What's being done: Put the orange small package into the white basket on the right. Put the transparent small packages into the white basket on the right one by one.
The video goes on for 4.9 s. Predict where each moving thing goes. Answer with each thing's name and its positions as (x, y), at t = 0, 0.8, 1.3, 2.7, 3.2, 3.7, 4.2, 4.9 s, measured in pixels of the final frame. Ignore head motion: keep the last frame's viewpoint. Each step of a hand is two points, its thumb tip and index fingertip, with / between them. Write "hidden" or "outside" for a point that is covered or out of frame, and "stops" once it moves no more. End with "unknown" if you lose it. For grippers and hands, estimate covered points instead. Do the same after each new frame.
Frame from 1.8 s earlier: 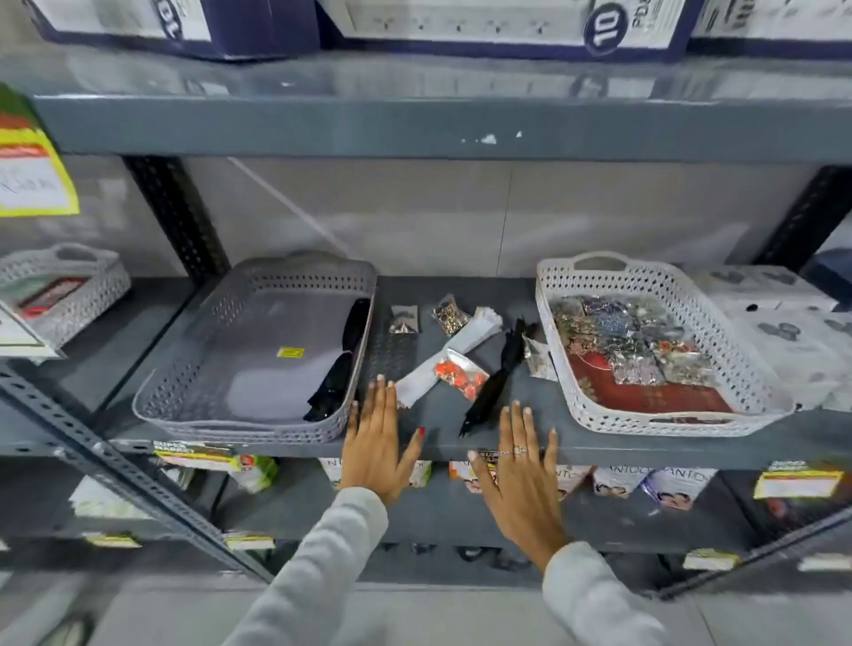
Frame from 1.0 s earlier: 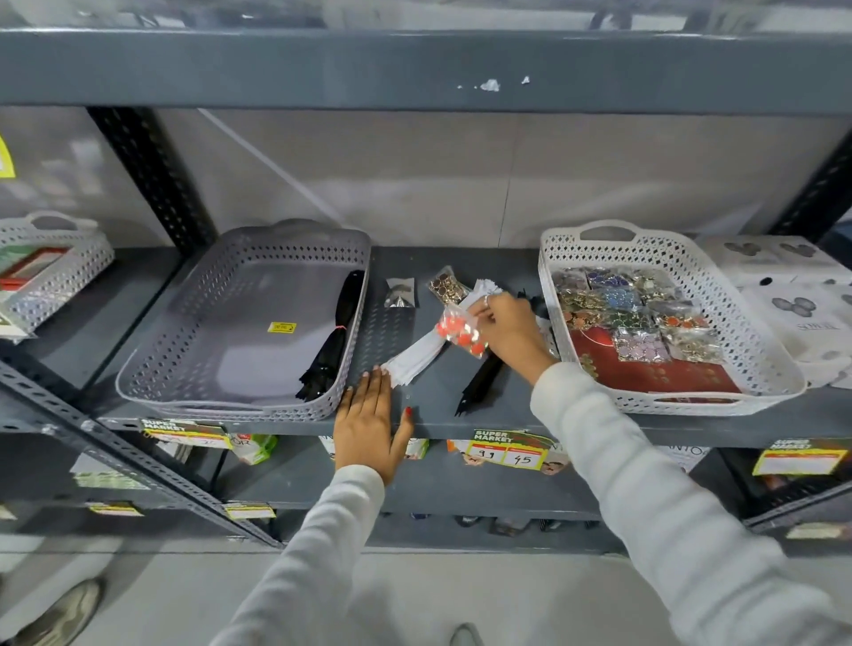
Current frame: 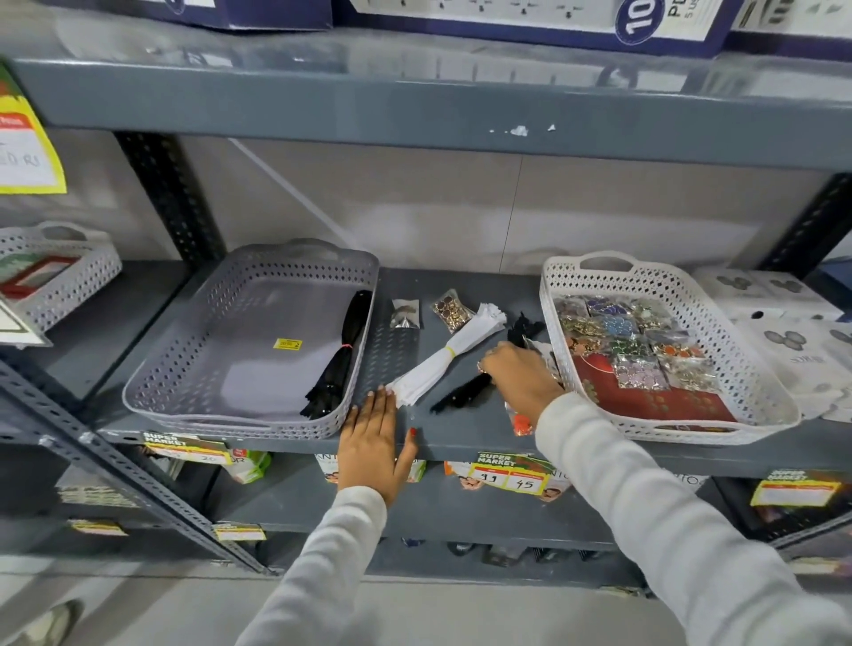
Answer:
clear packet of copper rings: (451, 310) (451, 310) (451, 310) (424, 265) (515, 347) (518, 350) stops
clear packet of gold beads: (405, 314) (405, 314) (405, 314) (405, 314) (405, 314) (405, 314) (448, 318) (509, 324)
black cable tie bundle: (487, 369) (442, 334) stops
left hand: (409, 417)/(384, 416) (410, 424)/(385, 412) (409, 433)/(383, 413) (410, 437)/(389, 416) (408, 436)/(385, 406) (419, 434)/(393, 413) stops
right hand: (507, 373)/(493, 368) (506, 323)/(488, 315) (538, 347)/(531, 333) (439, 255)/(439, 251) (529, 319)/(519, 315) (418, 304)/(423, 300) (399, 319)/(401, 302) (517, 301)/(518, 303)

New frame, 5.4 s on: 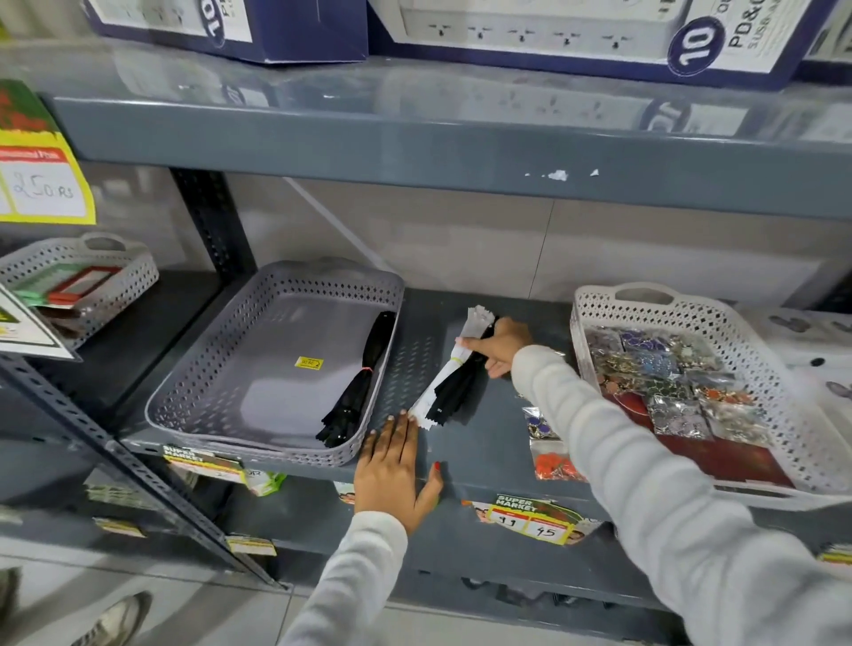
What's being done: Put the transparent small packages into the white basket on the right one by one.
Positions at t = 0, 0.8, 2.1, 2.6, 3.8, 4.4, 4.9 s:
small orange bead packet: (555, 462) (555, 462) (639, 416) hidden (622, 412) stops
clear packet of blue beads: (539, 422) (539, 422) (539, 422) (539, 422) (639, 444) stops
clear packet of copper rings: (548, 390) (548, 390) (548, 390) (548, 390) (548, 390) (539, 396) (658, 364)
black cable tie bundle: (469, 370) (441, 338) stops
white cable tie bundle: (453, 362) (422, 328) (429, 337) stops
left hand: (435, 470)/(409, 444) (437, 475)/(410, 447) (520, 461)/(490, 406) (511, 458)/(488, 407) (521, 462)/(489, 409) (514, 457)/(486, 408) (517, 465)/(486, 409)
right hand: (454, 343)/(483, 351) (423, 318)/(453, 303) (649, 393)/(626, 394) (585, 359)/(567, 358) (645, 432)/(632, 427) (555, 375)/(546, 368) (689, 333)/(669, 338)

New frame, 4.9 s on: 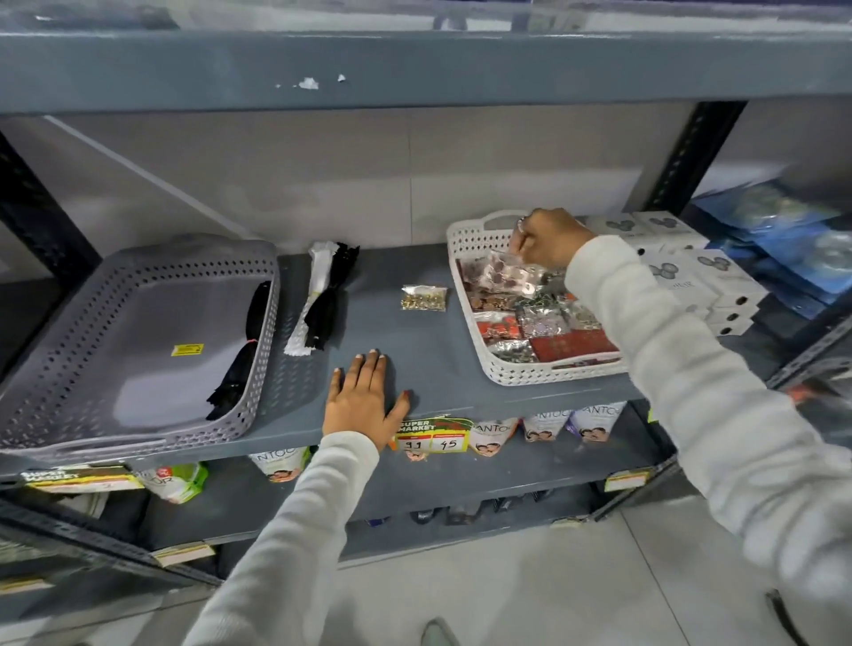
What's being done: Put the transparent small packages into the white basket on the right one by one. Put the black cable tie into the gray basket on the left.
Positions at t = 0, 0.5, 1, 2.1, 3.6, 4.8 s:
clear packet of copper rings: (509, 274) (557, 351) hidden (556, 350) stops
clear packet of gold beads: (423, 298) (423, 298) (420, 296) (603, 339) stops
black cable tie bundle: (330, 296) (330, 296) (330, 296) (330, 296) (336, 270) (234, 341)
left hand: (408, 391)/(379, 352) (410, 391)/(381, 351) (408, 385)/(379, 347) (410, 391)/(381, 350) (348, 282)/(328, 283) (240, 268)/(248, 279)
right hand: (530, 242)/(518, 251) (550, 318)/(550, 320) (426, 276)/(419, 269) (613, 327)/(601, 328) (388, 360)/(404, 330) (388, 363)/(405, 334)

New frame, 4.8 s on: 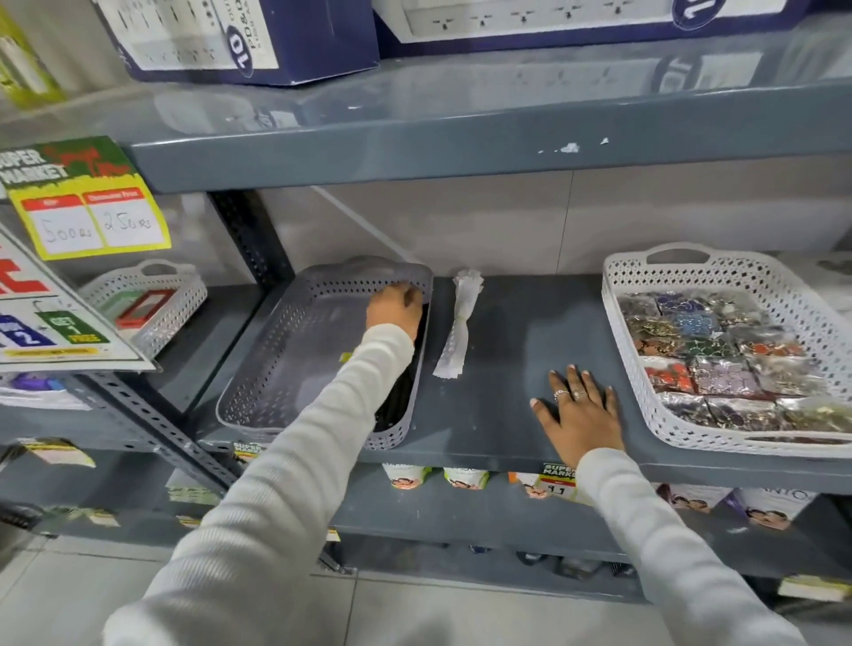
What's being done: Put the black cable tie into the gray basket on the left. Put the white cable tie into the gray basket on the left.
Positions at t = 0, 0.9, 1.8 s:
white cable tie bundle: (459, 324) (481, 299) (375, 360)
left hand: (410, 293)/(413, 302) (480, 293)/(468, 290) (380, 400)/(368, 348)

